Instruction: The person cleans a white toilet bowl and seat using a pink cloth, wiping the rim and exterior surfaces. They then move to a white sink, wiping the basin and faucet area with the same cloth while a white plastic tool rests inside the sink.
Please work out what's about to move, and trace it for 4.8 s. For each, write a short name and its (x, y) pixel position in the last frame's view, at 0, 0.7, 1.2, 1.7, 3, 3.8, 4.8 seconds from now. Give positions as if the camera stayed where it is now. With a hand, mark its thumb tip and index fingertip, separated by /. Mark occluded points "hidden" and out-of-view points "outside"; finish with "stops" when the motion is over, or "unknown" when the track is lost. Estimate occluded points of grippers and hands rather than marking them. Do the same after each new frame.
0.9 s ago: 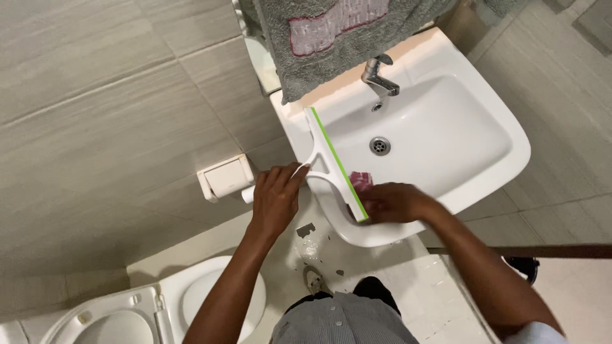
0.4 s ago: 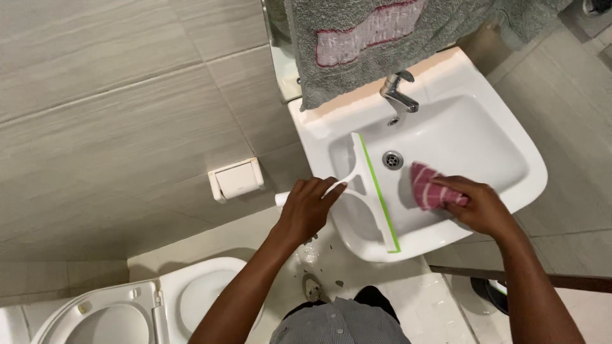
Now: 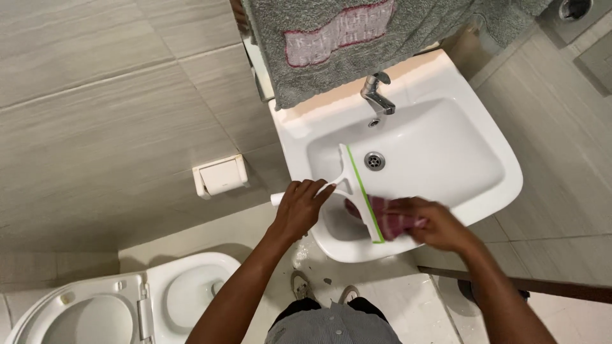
white squeegee with green blade: (352, 192) (326, 186) (341, 189) (408, 259) (499, 293) stops
pink striped cloth: (390, 218) (456, 190) (397, 205) (389, 188) (389, 188) (389, 188) (345, 236)
left hand: (311, 200)/(332, 185) (304, 204)/(319, 187) (335, 206)/(347, 192) (416, 266)/(434, 259) outside (445, 299)/(465, 290) (336, 188)/(342, 171)
right hand: (409, 233)/(387, 212) (468, 208)/(462, 198) (415, 230)/(414, 209) (459, 299)/(490, 277) outside/(522, 343) (496, 311)/(499, 299) (356, 254)/(355, 228)

